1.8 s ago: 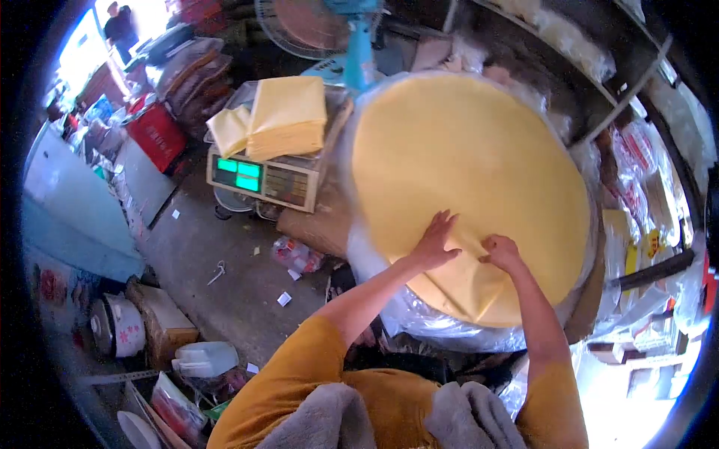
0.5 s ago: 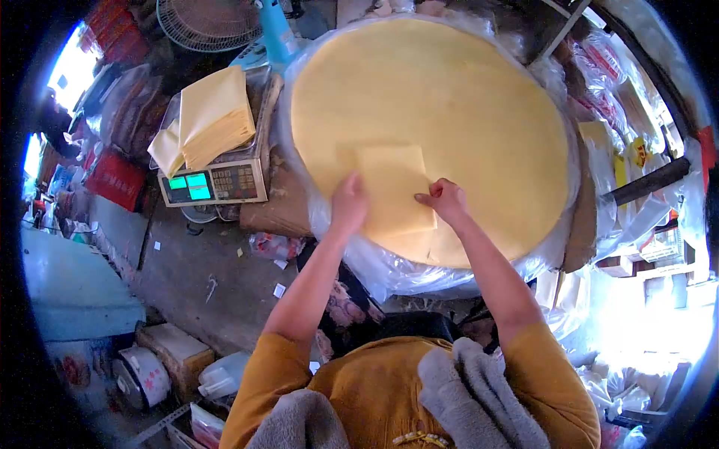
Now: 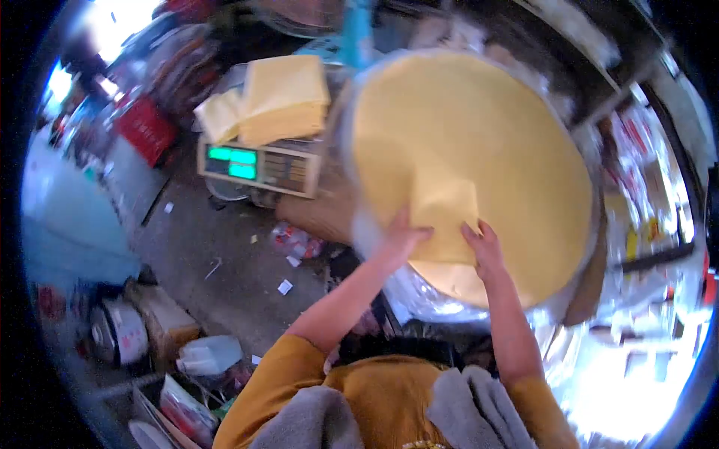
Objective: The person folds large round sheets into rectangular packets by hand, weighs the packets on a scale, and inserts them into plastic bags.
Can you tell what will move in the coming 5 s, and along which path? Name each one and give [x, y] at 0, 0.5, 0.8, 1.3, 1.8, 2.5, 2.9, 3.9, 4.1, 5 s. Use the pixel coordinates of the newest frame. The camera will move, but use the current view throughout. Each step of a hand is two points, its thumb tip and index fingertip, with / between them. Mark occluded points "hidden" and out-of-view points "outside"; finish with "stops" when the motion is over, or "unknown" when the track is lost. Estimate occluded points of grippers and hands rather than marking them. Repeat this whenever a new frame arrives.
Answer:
large yellow sheet: [444, 219] [353, 56] [284, 75] hidden hidden hidden hidden hidden hidden hidden
stack of folded yellow sheets: [284, 98] [284, 98] [284, 98] [284, 98] [278, 92] [505, 225] [517, 255] stops
small folded yellow piece: [220, 116] [220, 116] [214, 116] [183, 83] [219, 110] stops
clear plastic bag: hidden hidden hidden hidden hidden hidden hidden [627, 248] [627, 248] [626, 230]
left hand: [431, 232]/[421, 205] [213, 132]/[190, 140] [212, 129]/[208, 130] [173, 101]/[168, 95] [237, 75]/[246, 94] [492, 229]/[482, 202] [526, 219]/[504, 210] [520, 252]/[527, 224] stops
right hand: [463, 225]/[470, 219] [389, 41]/[394, 19] [308, 72]/[310, 66] [343, 64]/[353, 63] [297, 70]/[293, 85] [523, 239]/[520, 231] [549, 239]/[542, 239] [530, 266]/[544, 251] [613, 254]/[618, 237] [641, 228]/[640, 228]

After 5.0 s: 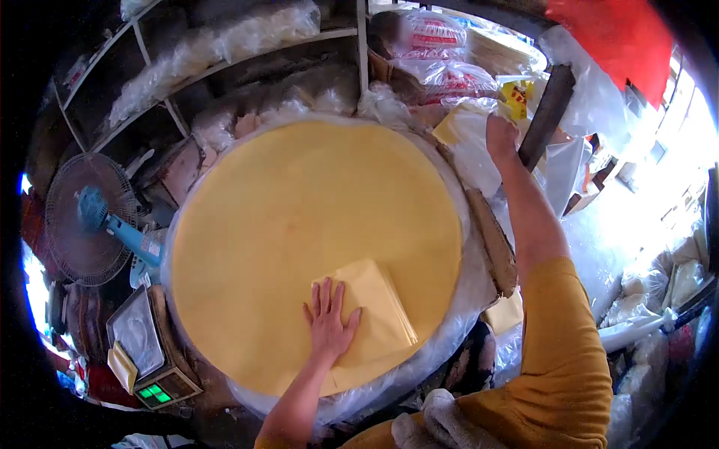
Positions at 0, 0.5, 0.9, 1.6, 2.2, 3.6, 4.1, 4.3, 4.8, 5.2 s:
clear plastic bag: [477, 146] [342, 250] [317, 402] [280, 435] [298, 324] [281, 376] [316, 390] [318, 386] [329, 438] outside
left hand: [359, 314]/[341, 287] [341, 316]/[335, 289] [282, 408]/[298, 390] [291, 408]/[298, 403] [226, 391]/[236, 379] [290, 387]/[299, 350] [368, 383]/[363, 348] [350, 381]/[362, 347] [355, 422]/[349, 419] [335, 417]/[346, 424]
right hand: [494, 122]/[493, 121] [410, 195]/[408, 210] [342, 328]/[338, 330] [311, 427]/[306, 397] [427, 189]/[422, 176] [323, 381]/[313, 366] [370, 390]/[361, 376] [371, 385]/[366, 375] [356, 415]/[369, 411] [339, 431]/[354, 434]

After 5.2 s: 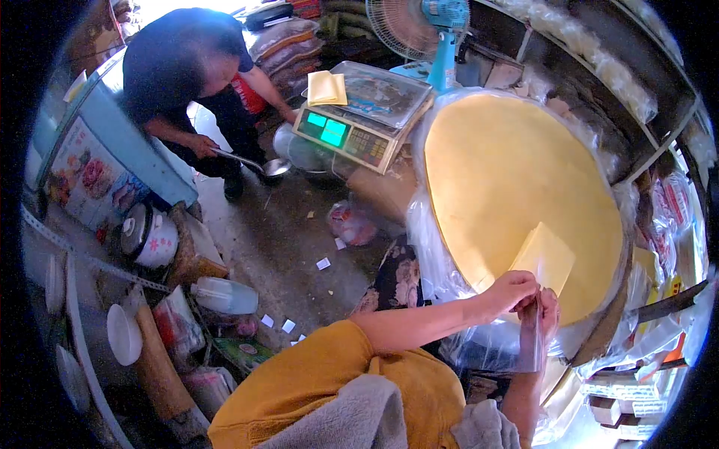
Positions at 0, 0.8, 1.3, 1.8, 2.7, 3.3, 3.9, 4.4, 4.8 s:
stack of folded yellow sheets: [540, 260] [540, 260] [540, 260] [540, 260] [540, 260] [539, 270] [535, 271] [500, 302] [497, 297]
clear plastic bag: [506, 331] [532, 242] [520, 259] [534, 291] [502, 258] [527, 218] [471, 194] [470, 220] [486, 216]
left hand: [537, 285]/[532, 297] [529, 267]/[528, 259] [535, 326]/[552, 311] [519, 357]/[530, 347] [504, 280]/[513, 274] [505, 204]/[511, 193] [488, 220]/[494, 213] [486, 244]/[483, 242] [505, 253]/[511, 246]
right hand: [542, 292]/[536, 305] [539, 295]/[542, 289] [530, 282]/[539, 268] [506, 269]/[544, 241] [467, 259]/[468, 249] [559, 270]/[561, 285] [557, 274]/[553, 276] [526, 306]/[527, 297] [516, 294]/[530, 281]

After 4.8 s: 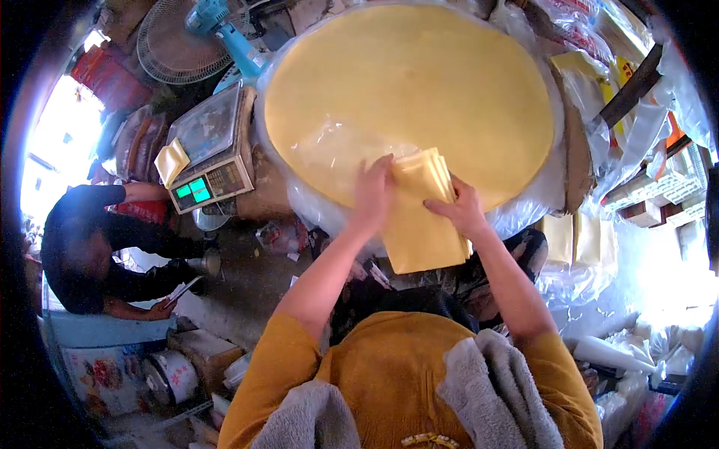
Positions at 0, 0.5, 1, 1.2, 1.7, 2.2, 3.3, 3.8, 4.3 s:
stack of folded yellow sheets: [424, 213] [412, 214] [423, 212] [424, 214] [433, 140] [437, 162] [439, 157] [450, 161] [413, 149]
clear plastic bag: [343, 155] [355, 136] [355, 135] [373, 130] [424, 62] [437, 118] [440, 152] [448, 158] [410, 146]
left hand: [391, 171]/[393, 159] [391, 162]/[393, 156] [410, 189]/[413, 178] [396, 197]/[394, 181] [418, 146]/[407, 113] [416, 187]/[412, 162] [414, 178]/[405, 155] [417, 187]/[402, 173] [395, 193]/[375, 191]
right hand: [432, 203]/[440, 176] [422, 188]/[410, 157] [414, 165]/[432, 157] [414, 168]/[433, 169] [461, 144]/[467, 114] [447, 187]/[451, 161] [465, 179]/[466, 155] [457, 182]/[457, 169] [458, 183]/[461, 162]

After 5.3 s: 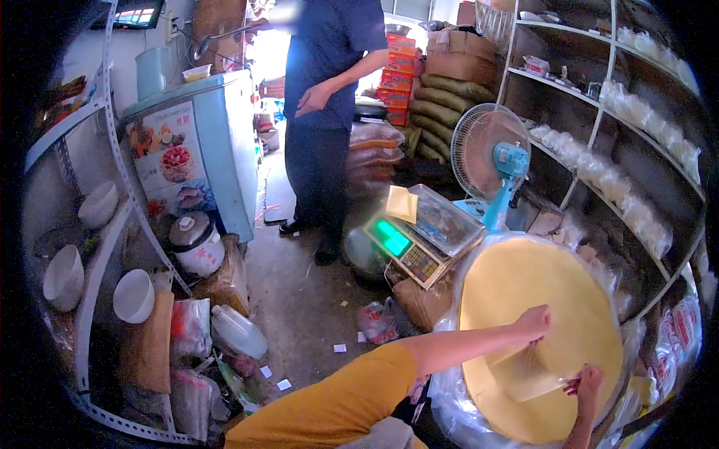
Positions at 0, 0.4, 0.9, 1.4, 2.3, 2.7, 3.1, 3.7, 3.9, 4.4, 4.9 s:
stack of folded yellow sheets: [526, 373] [533, 373] [535, 373] [544, 376] [539, 374] [539, 377] [538, 378] stops
clear plastic bag: [534, 368] [540, 370] [542, 369] [547, 373] [545, 371] [544, 375] [540, 375] stops
left hand: [548, 325]/[550, 320] [541, 357]/[550, 350] [542, 347]/[545, 344] [528, 375]/[543, 342] [532, 361]/[539, 346] [534, 362]/[542, 338] [525, 368]/[533, 350] [525, 369]/[533, 353] [523, 369]/[530, 354] [527, 373]/[529, 356] [526, 365]/[533, 351]
right hand: [586, 367]/[580, 376] [586, 373]/[585, 377] [576, 383]/[575, 383] [562, 396]/[587, 373] [563, 387]/[583, 371] [576, 388]/[583, 386] [576, 389]/[582, 388] [569, 384]/[575, 384] [567, 382]/[572, 383] [561, 380]/[566, 382] [561, 376]/[565, 378]

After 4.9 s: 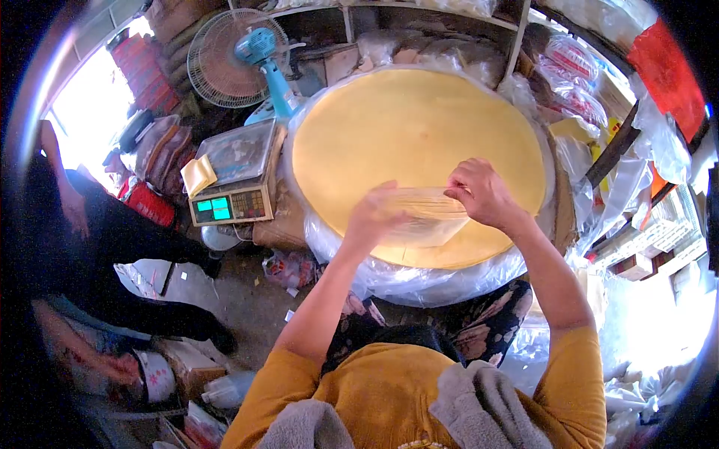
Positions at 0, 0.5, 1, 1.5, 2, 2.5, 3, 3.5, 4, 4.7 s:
stack of folded yellow sheets: [422, 218] [421, 218] [416, 219] [416, 221] [423, 225] [427, 225] [424, 230] [425, 218] [413, 230] [437, 231]
clear plastic bag: [422, 213] [421, 213] [416, 214] [418, 216] [427, 219] [431, 220] [430, 224] [433, 217] [425, 233] [440, 231]
left hand: [402, 210]/[396, 190] [406, 217]/[397, 194] [407, 218]/[397, 195] [405, 219]/[394, 199] [402, 217]/[395, 200] [406, 217]/[398, 202] [403, 219]/[393, 203] [441, 196]/[426, 160] [447, 240]/[444, 210] [398, 230]/[408, 236]
right hand: [451, 192]/[459, 191] [445, 194]/[454, 192] [432, 194]/[441, 191] [421, 195]/[428, 192] [403, 198]/[412, 193] [407, 193]/[411, 190] [396, 200]/[401, 195] [441, 164]/[443, 168] [467, 213]/[468, 220] [451, 200]/[451, 190]

